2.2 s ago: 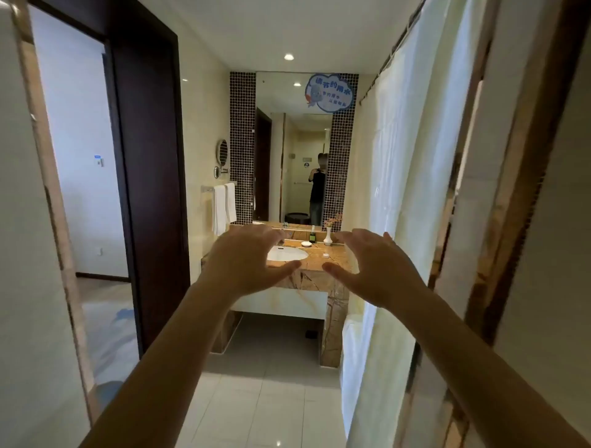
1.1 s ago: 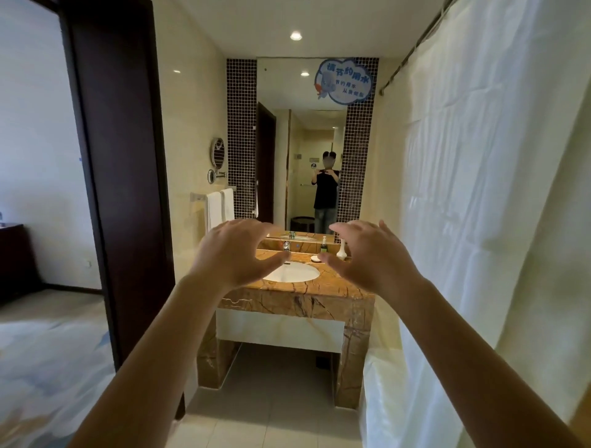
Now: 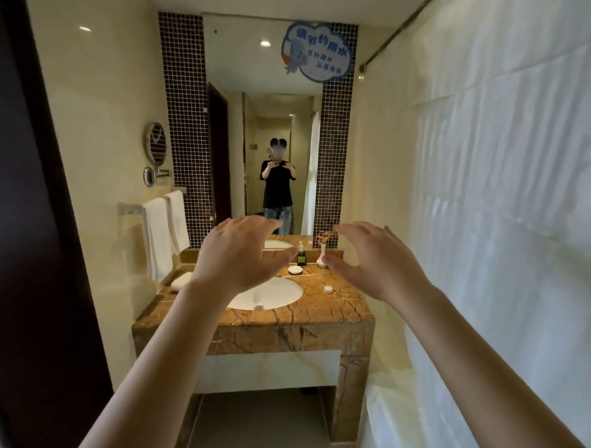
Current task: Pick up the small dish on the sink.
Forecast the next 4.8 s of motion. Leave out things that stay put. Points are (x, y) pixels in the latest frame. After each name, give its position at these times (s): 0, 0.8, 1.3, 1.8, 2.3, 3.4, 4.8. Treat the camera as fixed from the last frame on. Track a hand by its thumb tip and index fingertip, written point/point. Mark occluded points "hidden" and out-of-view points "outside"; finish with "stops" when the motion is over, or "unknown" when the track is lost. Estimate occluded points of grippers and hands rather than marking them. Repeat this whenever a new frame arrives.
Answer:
left hand: (296, 248)/(279, 220) (278, 213)/(266, 200) (258, 200)/(253, 189) (261, 196)/(257, 189) (272, 192)/(267, 185) (284, 198)/(282, 195) (289, 263)/(288, 263)
right hand: (322, 255)/(335, 223) (289, 216)/(299, 203) (264, 199)/(278, 191) (266, 196)/(276, 189) (275, 190)/(282, 184) (286, 198)/(292, 196) (302, 273)/(302, 274)

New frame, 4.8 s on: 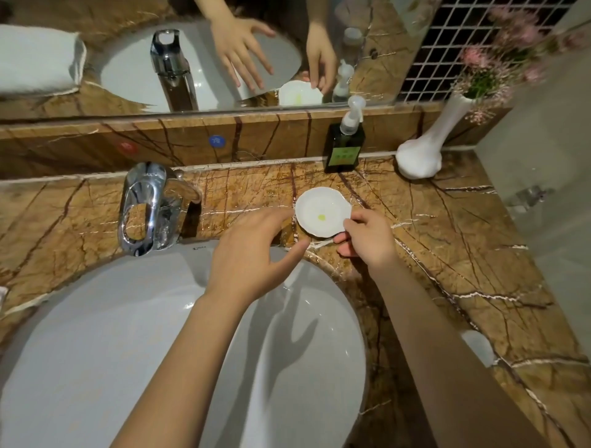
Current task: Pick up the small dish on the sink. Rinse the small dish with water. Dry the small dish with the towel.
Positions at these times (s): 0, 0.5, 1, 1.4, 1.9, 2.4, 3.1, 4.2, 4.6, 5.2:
small white shell-shaped dish: (322, 212) (320, 213) (262, 267) (209, 323) (197, 333) (178, 329) (94, 335) (3, 313) (43, 270) outside
left hand: (305, 236)/(296, 208) (292, 248)/(281, 219) (203, 327)/(194, 290) (127, 404)/(121, 348) (97, 438)/(97, 376) (77, 403)/(73, 368) outside outside outside outside
right hand: (349, 224)/(343, 216) (347, 223)/(337, 220) (295, 274)/(283, 270) (230, 330)/(228, 324) (223, 346)/(224, 340) (195, 328)/(188, 333) (112, 334)/(103, 340) (9, 323)/outside (54, 287)/(32, 280) (19, 335)/(31, 351)

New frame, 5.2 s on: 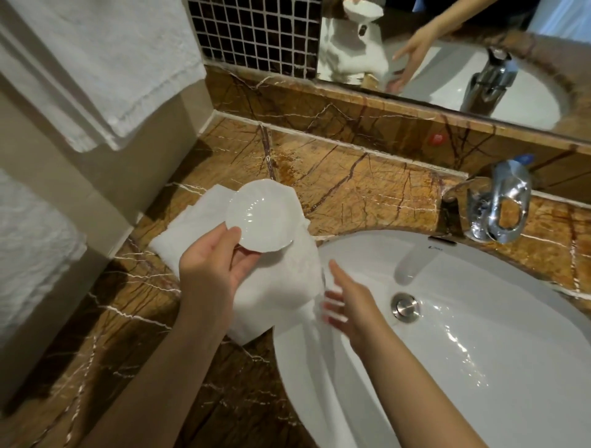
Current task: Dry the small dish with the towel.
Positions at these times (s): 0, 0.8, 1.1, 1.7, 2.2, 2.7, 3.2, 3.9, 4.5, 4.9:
small white shell-shaped dish: (262, 215) (306, 228) (308, 231) (313, 218) (320, 233) (332, 247) (308, 246) (314, 224) (330, 267) (328, 250)
white hand towel: (263, 277) (331, 276) (325, 280) (329, 267) (334, 290) (340, 309) (327, 291) (331, 301) (344, 317) (331, 310)
left hand: (237, 226)/(243, 221) (288, 229)/(298, 204) (299, 232)/(312, 204) (294, 227)/(300, 205) (290, 228)/(298, 223) (300, 255)/(311, 244) (311, 241)/(318, 246) (293, 218)/(303, 211) (321, 257)/(335, 240) (309, 228)/(323, 234)
right hand: (328, 260)/(323, 276) (341, 233)/(333, 211) (321, 237)/(312, 226) (334, 263)/(309, 258) (357, 259)/(345, 225) (357, 255)/(356, 243) (334, 235)/(329, 217) (354, 249)/(358, 229) (360, 246)/(352, 237) (359, 230)/(349, 227)

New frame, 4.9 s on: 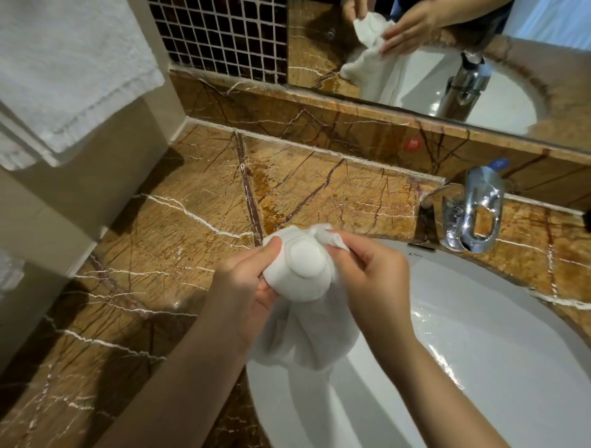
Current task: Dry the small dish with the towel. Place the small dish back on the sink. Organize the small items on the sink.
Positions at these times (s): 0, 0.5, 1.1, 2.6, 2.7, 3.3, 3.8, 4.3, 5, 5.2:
small white shell-shaped dish: (298, 265) (286, 237) (305, 252) (147, 245) (154, 245) (308, 218) outside (574, 259) outside outside
white hand towel: (307, 325) (304, 317) (325, 324) hidden (244, 197) (195, 237) (195, 237) (195, 237) (195, 237) hidden
left hand: (277, 242)/(294, 248) (274, 228)/(289, 224) (298, 268)/(302, 263) (133, 273)/(141, 258) (143, 284)/(142, 250) (295, 237)/(308, 229) (559, 291)/(548, 270) outside outside outside
right hand: (329, 244)/(319, 240) (317, 263)/(303, 270) (331, 247)/(327, 272) unknown

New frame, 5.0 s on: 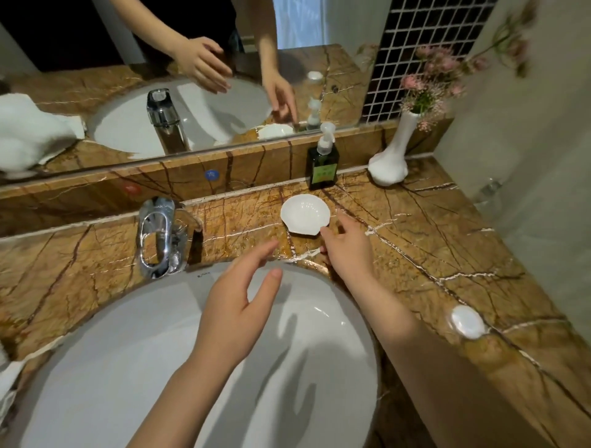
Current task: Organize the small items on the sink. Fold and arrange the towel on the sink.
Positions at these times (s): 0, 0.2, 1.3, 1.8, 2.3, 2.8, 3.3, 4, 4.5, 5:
small round wrapped soap: (467, 321) (467, 321) (482, 334) (433, 305) (357, 264) (316, 211) (308, 214) (301, 214) (301, 214) hidden
small round wrapped soap: hidden hidden hidden (454, 323) (417, 291) (375, 233) (336, 214) (307, 212) stops
left hand: (277, 269)/(282, 237) (313, 279)/(320, 241) (474, 338)/(489, 316) (429, 311)/(442, 284) (358, 271)/(364, 244) (316, 218)/(312, 201) (309, 220)/(297, 195) (278, 212)/(272, 200) (281, 196)/(267, 184) outside
right hand: (323, 225)/(335, 210) (343, 252)/(350, 225) (510, 344)/(526, 309) (451, 332)/(454, 294) (415, 299)/(416, 275) (371, 237)/(369, 208) (331, 218)/(328, 190) (301, 214)/(304, 184) (311, 203)/(326, 164) (37, 291)/(57, 234)

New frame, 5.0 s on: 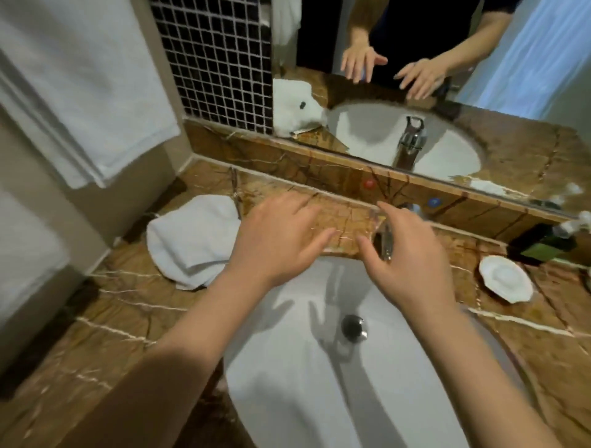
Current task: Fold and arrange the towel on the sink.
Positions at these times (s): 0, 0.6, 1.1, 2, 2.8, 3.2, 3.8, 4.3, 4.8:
white hand towel: (194, 240) (194, 240) (208, 255) (223, 223) (240, 238) (230, 140) (217, 251) (231, 244) (210, 255)
left hand: (330, 227)/(316, 211) (177, 220)/(175, 208) (167, 227)/(166, 191) (201, 175)/(196, 168) (194, 213)/(188, 177) (164, 133)/(153, 87) (159, 235)/(161, 234) (186, 221)/(186, 214) (159, 234)/(162, 226)
right hand: (359, 235)/(377, 203) (201, 231)/(217, 207) (188, 251)/(219, 228) (244, 200)/(250, 205) (250, 233)/(255, 204) (259, 150)/(267, 131) (234, 235)/(241, 250) (253, 237)/(256, 232) (231, 245)/(240, 244)

